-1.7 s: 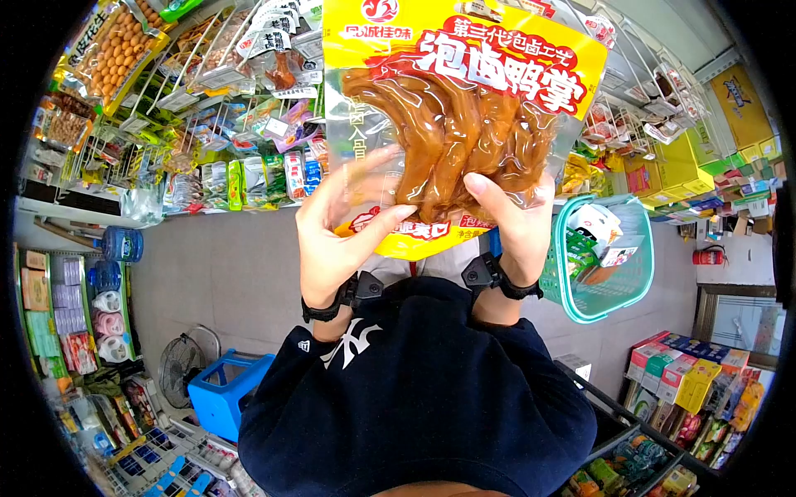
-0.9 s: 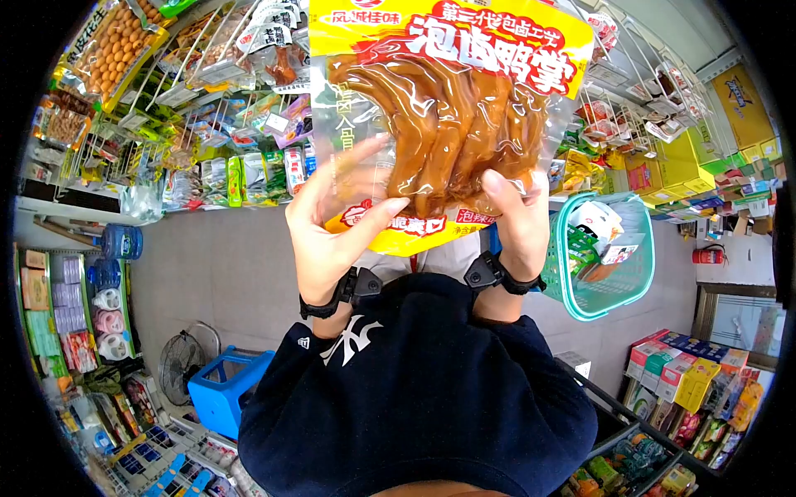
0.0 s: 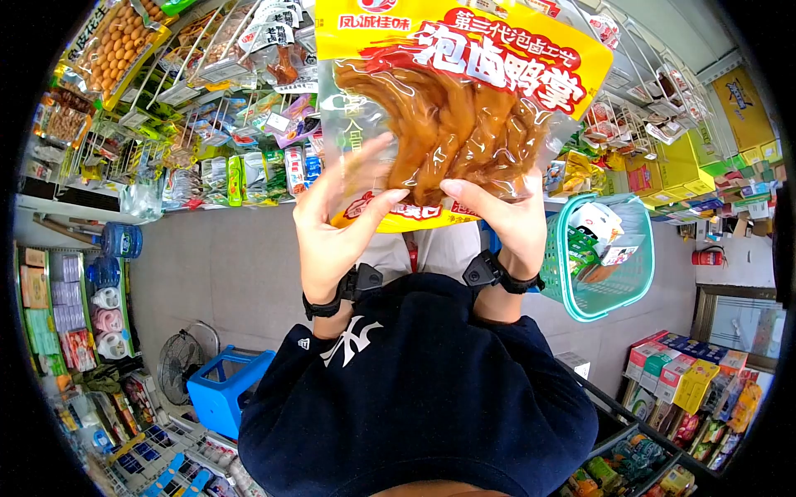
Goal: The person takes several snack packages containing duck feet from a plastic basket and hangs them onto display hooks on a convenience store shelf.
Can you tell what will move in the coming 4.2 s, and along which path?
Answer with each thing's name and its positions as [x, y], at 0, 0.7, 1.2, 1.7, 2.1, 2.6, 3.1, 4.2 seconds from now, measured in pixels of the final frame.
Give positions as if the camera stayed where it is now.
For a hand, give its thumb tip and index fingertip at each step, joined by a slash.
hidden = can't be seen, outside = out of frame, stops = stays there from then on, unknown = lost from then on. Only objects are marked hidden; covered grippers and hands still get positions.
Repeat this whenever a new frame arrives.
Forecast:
yellow duck feet snack package: [448, 118] [461, 123] [430, 175] [408, 194] [409, 195] [417, 208] [402, 194] [396, 189]
left hand: [396, 193]/[377, 142] [397, 197]/[381, 146] [376, 187]/[354, 137] [383, 179]/[374, 160] [384, 173]/[376, 156] [396, 176]/[389, 150] [376, 170]/[368, 148] [369, 159]/[358, 136]
right hand: [452, 183]/[457, 152] [497, 161]/[500, 130] [465, 193]/[472, 155] [444, 174]/[440, 157] [443, 165]/[441, 154] [445, 162]/[445, 153] [433, 177]/[433, 163] [428, 174]/[427, 150]

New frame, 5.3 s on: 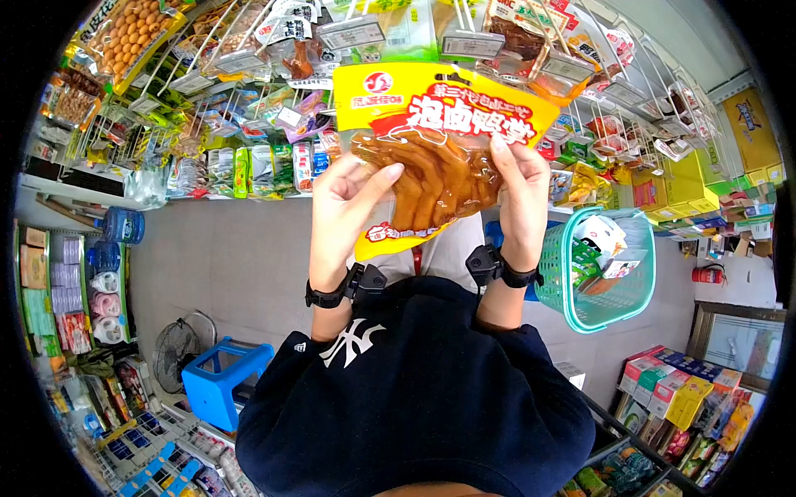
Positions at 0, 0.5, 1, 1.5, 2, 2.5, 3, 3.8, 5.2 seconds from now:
yellow duck feet snack package: [434, 164] [421, 159] [437, 142] [413, 130] [412, 128] [420, 129] [426, 127] [437, 124] [442, 189]
left hand: [396, 171]/[393, 144] [368, 168]/[362, 146] [394, 193]/[383, 147] [369, 182]/[355, 145] [372, 186]/[357, 149] [375, 184]/[364, 143] [377, 183]/[365, 141] [386, 185]/[370, 147] [400, 186]/[391, 153]
right hand: [501, 141]/[487, 126] [508, 162]/[499, 145] [525, 154]/[516, 138] [495, 181]/[501, 137] [497, 177]/[501, 141] [504, 172]/[507, 138] [450, 215]/[453, 189] [451, 212]/[460, 160] [479, 191]/[485, 161]

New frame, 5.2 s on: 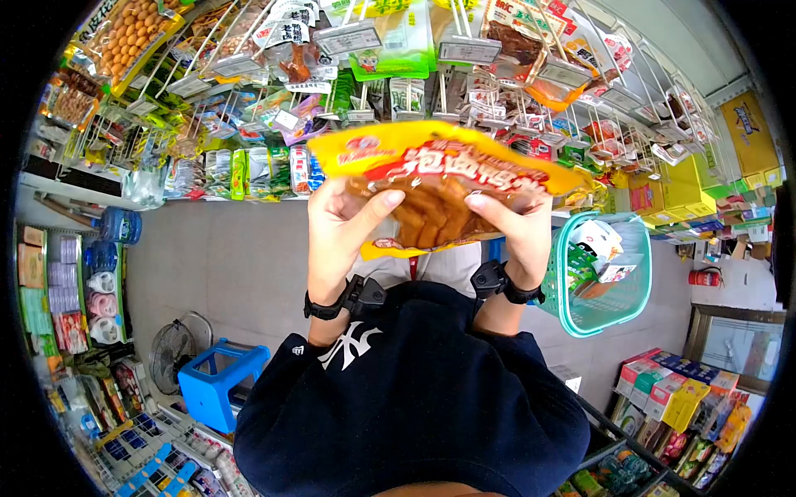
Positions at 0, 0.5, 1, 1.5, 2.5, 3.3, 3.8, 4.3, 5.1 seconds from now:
yellow duck feet snack package: [438, 196] [428, 195] [425, 196] [423, 195] [426, 134] [440, 121] [439, 117] [437, 116] [437, 109]
left hand: [395, 193]/[387, 160] [393, 180]/[387, 158] [393, 173]/[385, 152] [394, 171]/[388, 151] [400, 197]/[394, 162] [405, 218]/[390, 160] [406, 219]/[393, 160] [406, 218]/[393, 160] [408, 212]/[393, 165]
right hand: [474, 198]/[481, 168] [456, 196]/[460, 168] [452, 187]/[454, 167] [450, 182]/[448, 174] [485, 193]/[477, 164] [504, 185]/[501, 155] [498, 192]/[492, 177] [497, 182]/[494, 187] [487, 169]/[502, 198]

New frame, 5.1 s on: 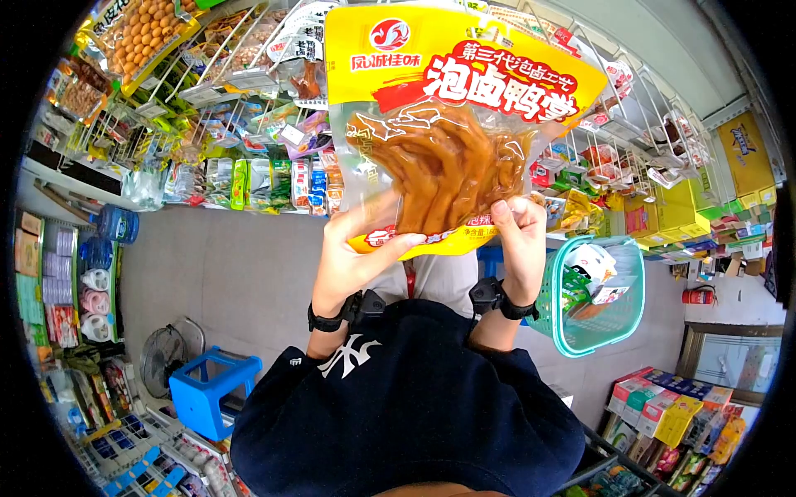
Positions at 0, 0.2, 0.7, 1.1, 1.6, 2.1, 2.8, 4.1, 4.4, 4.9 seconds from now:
yellow duck feet snack package: [448, 140] [447, 140] [445, 127] [435, 100] [347, 8] outside outside outside outside outside
left hand: [417, 239]/[404, 192] [413, 238]/[402, 192] [412, 218]/[399, 173] [401, 192]/[390, 141] [320, 106]/[309, 63] [283, 3]/outside outside outside outside outside
right hand: [492, 199]/[505, 226] [494, 200]/[504, 230] [496, 184]/[493, 207] [487, 158]/[492, 187] [427, 53]/[426, 87] outside outside [465, 13]/outside [470, 24]/[447, 12] [470, 26]/[446, 12]

